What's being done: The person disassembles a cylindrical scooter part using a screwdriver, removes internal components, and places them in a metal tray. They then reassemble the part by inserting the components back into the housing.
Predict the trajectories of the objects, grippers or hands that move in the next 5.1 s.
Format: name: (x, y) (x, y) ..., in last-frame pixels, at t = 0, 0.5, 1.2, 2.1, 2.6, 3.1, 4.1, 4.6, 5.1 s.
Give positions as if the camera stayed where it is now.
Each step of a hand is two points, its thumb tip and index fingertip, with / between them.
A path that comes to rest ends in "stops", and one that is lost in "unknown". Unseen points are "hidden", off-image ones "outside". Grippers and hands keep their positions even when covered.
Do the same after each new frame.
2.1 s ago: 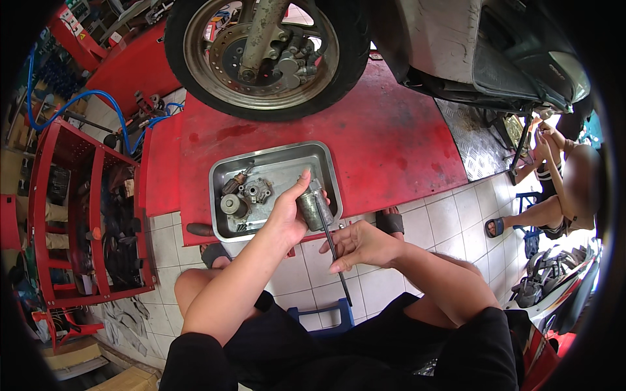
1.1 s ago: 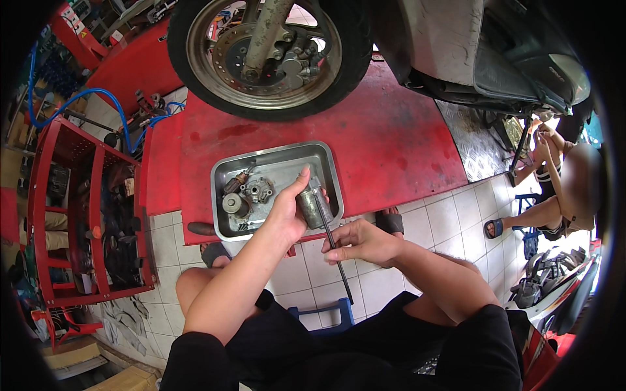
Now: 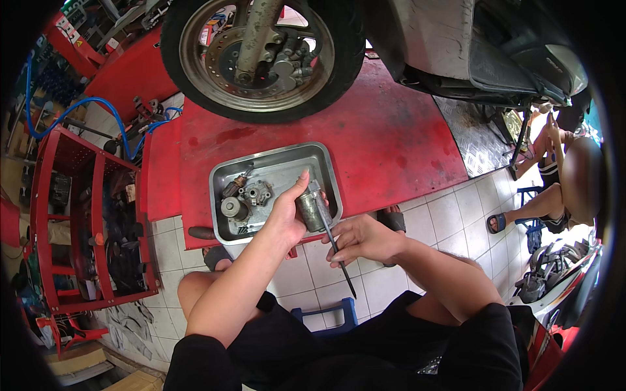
cylindrical metal starter motor: (312, 208) (312, 207) (292, 192) (284, 203) (272, 207) (250, 224) (250, 229) stops
long black screwdriver shaft: (335, 248) (335, 249) (345, 247) (359, 262) (365, 245) (336, 162) (336, 180) (340, 177) (344, 175)
left hand: (306, 170)/(313, 182) (303, 170)/(315, 184) (288, 162)/(285, 173) (277, 168)/(284, 180) (261, 172)/(269, 183) (230, 189)/(247, 194) (234, 195)/(249, 201) (238, 194)/(251, 205) (240, 194)/(251, 204)
right hand: (334, 257)/(326, 246) (334, 256)/(325, 245) (338, 248)/(337, 241) (350, 260)/(349, 252) (350, 234)/(344, 227) (335, 162)/(336, 162) (334, 171)/(347, 183) (339, 168)/(345, 174) (343, 161)/(346, 172)

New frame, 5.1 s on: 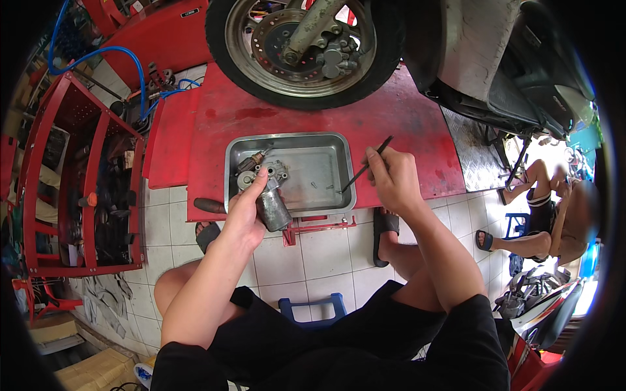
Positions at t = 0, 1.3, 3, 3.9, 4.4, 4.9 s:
long black screwdriver shaft: (367, 165) (340, 163) (347, 161) (346, 165) (350, 166) (344, 164)
right hand: (370, 152)/(368, 163) (345, 156)/(341, 161) (352, 156)/(348, 159) (349, 159)/(348, 164) (356, 159)/(353, 165) (347, 162)/(346, 163)

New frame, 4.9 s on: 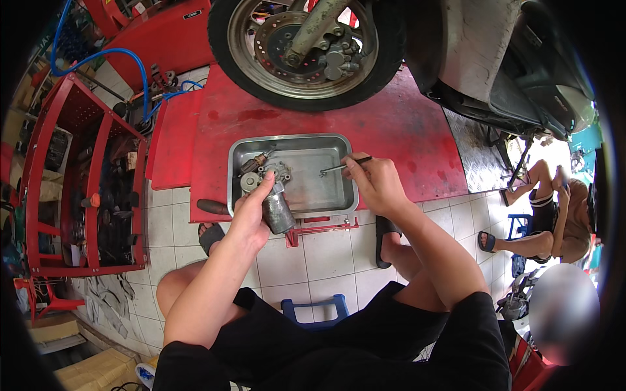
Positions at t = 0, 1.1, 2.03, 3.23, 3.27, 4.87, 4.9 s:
long black screwdriver shaft: (346, 165) (344, 166) (341, 171) (365, 156) (367, 154) (417, 140) (418, 139)
left hand: (269, 171)/(277, 185) (271, 172)/(278, 185) (272, 172)/(277, 184) (274, 174)/(279, 183) (275, 173)/(280, 182) (279, 179)/(284, 184) (279, 179)/(284, 183)
right hand: (350, 163)/(348, 165) (348, 165)/(346, 165) (341, 175)/(338, 171) (370, 151)/(368, 153) (372, 148)/(369, 150) (434, 135)/(415, 133) (434, 136)/(415, 133)

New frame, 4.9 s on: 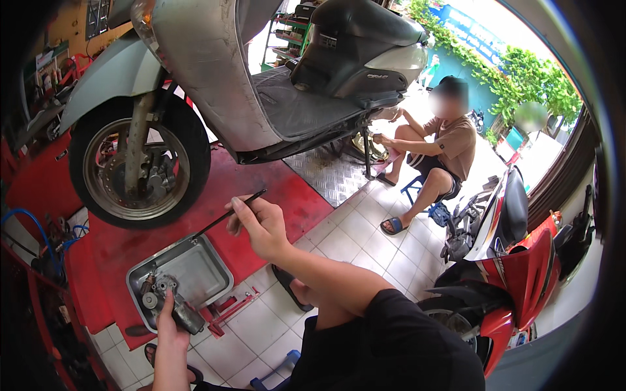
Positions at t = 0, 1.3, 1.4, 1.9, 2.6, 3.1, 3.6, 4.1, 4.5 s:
long black screwdriver shaft: (230, 212) (243, 209) (241, 212) (228, 229) (226, 258) (233, 250) (219, 244) (249, 245) (251, 253)
right hand: (238, 203)/(228, 208) (272, 194)/(258, 198) (268, 197)/(254, 201) (237, 219)/(231, 223) (227, 252)/(228, 251) (230, 241)/(236, 243) (220, 241)/(221, 239) (232, 249)/(239, 252) (248, 253)/(254, 248)

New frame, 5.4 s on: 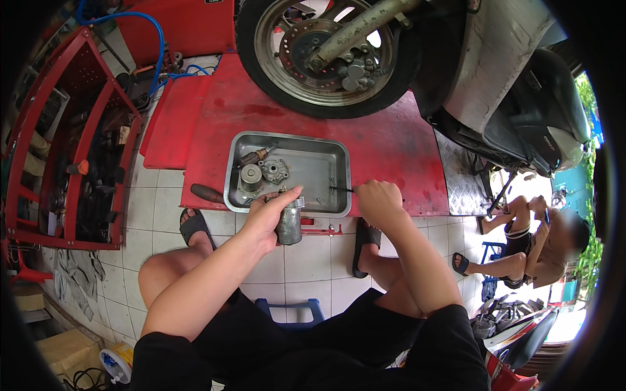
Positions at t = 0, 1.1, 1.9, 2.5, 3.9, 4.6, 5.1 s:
cylindrical metal starter motor: (289, 219) (287, 219) (287, 218) (287, 210) (312, 219) (317, 203) (290, 185)
long black screwdriver shaft: (364, 192) (368, 203) (366, 203) (368, 179) (326, 199) (348, 178) (366, 179)
left hand: (299, 188)/(293, 194) (298, 187)/(288, 193) (298, 187)/(288, 194) (287, 174)/(292, 181) (322, 248)/(311, 180) (327, 230)/(306, 180) (259, 164)/(297, 166)
right hand: (369, 203)/(367, 202) (365, 215)/(366, 213) (368, 213)/(366, 213) (378, 187)/(380, 188) (315, 236)/(325, 214) (315, 218)/(336, 196) (359, 191)/(342, 175)

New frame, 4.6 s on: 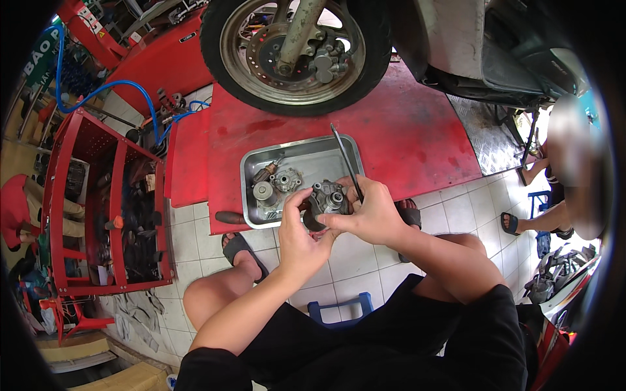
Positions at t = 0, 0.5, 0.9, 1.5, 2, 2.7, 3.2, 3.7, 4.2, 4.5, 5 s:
cylindrical metal starter motor: (326, 204) (294, 194) (283, 211) (277, 203) (275, 198) (277, 198) (282, 198) stops
long black screwdriver shaft: (351, 171) (363, 170) (339, 206) (343, 199) (347, 206) (345, 197) stops
left hand: (343, 228)/(307, 186) (259, 183)/(297, 174) (257, 178)/(291, 183) (292, 211)/(287, 179) (304, 221)/(286, 179) (309, 219)/(286, 178) (313, 218)/(292, 179) stops
right hand: (324, 221)/(347, 192) (354, 186)/(341, 171) (356, 208)/(351, 211) (367, 205)/(368, 207) (367, 209)/(365, 216) (363, 204)/(369, 203) (357, 207)/(364, 202) (359, 201)/(363, 201) (359, 203)/(367, 200) stops

